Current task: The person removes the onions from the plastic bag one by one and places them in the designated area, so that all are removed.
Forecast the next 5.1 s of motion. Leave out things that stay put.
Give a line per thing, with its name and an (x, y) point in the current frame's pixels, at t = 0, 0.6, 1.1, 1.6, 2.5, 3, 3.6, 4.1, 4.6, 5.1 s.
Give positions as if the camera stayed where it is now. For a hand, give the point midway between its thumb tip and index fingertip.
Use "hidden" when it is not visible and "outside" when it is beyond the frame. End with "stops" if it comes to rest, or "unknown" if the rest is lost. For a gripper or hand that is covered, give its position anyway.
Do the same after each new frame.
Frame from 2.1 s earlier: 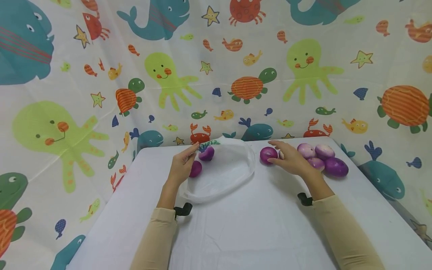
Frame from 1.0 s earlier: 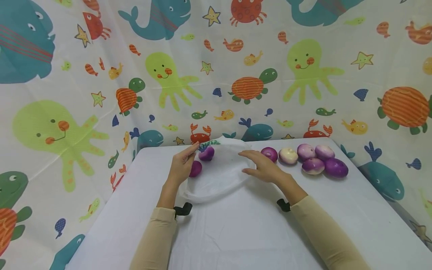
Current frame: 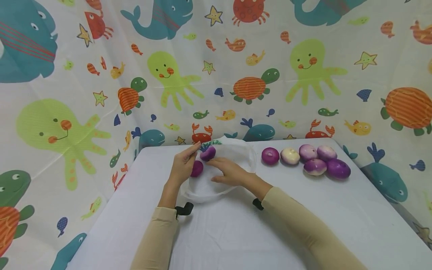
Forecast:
dark red onion: (197, 168) (197, 168) (197, 168) (195, 172) (196, 173) (198, 177) (212, 171) (237, 156) (250, 152) (260, 150)
right hand: (205, 172) (193, 172) (191, 174) (189, 177) (189, 177) (190, 180) (204, 175) (228, 157) (241, 153) (251, 152)

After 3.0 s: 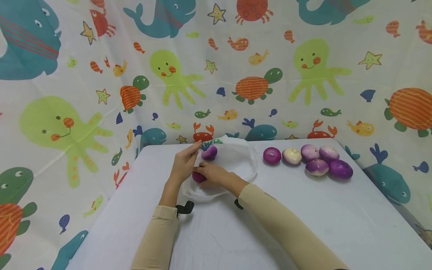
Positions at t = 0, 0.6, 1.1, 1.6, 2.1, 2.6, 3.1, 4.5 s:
dark red onion: (199, 175) (214, 170) (239, 155) (252, 151) (262, 150) (267, 150) (281, 152) (290, 163)
right hand: (191, 179) (205, 174) (229, 157) (243, 153) (253, 152) (259, 151) (271, 153) (283, 165)

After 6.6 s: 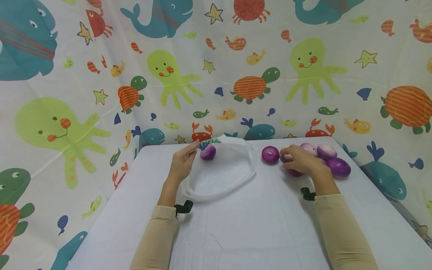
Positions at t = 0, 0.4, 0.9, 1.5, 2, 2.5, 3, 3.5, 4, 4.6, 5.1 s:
light purple and white onion: (208, 152) (208, 152) (208, 152) (208, 152) (208, 152) (207, 154) (206, 156) (205, 162) (210, 162) (222, 161) (238, 157)
right hand: (278, 161) (261, 155) (234, 158) (213, 159) (205, 158) (203, 157) (200, 157) (198, 164) (203, 164) (214, 163) (231, 160)

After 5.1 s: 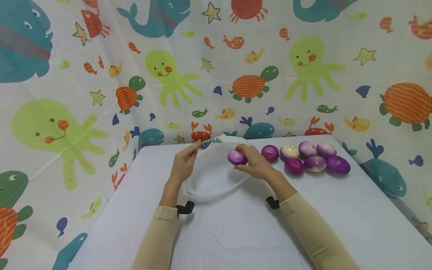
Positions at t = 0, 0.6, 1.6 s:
light purple and white onion: (237, 157) (249, 153) (269, 162)
right hand: (230, 159) (243, 154) (265, 161)

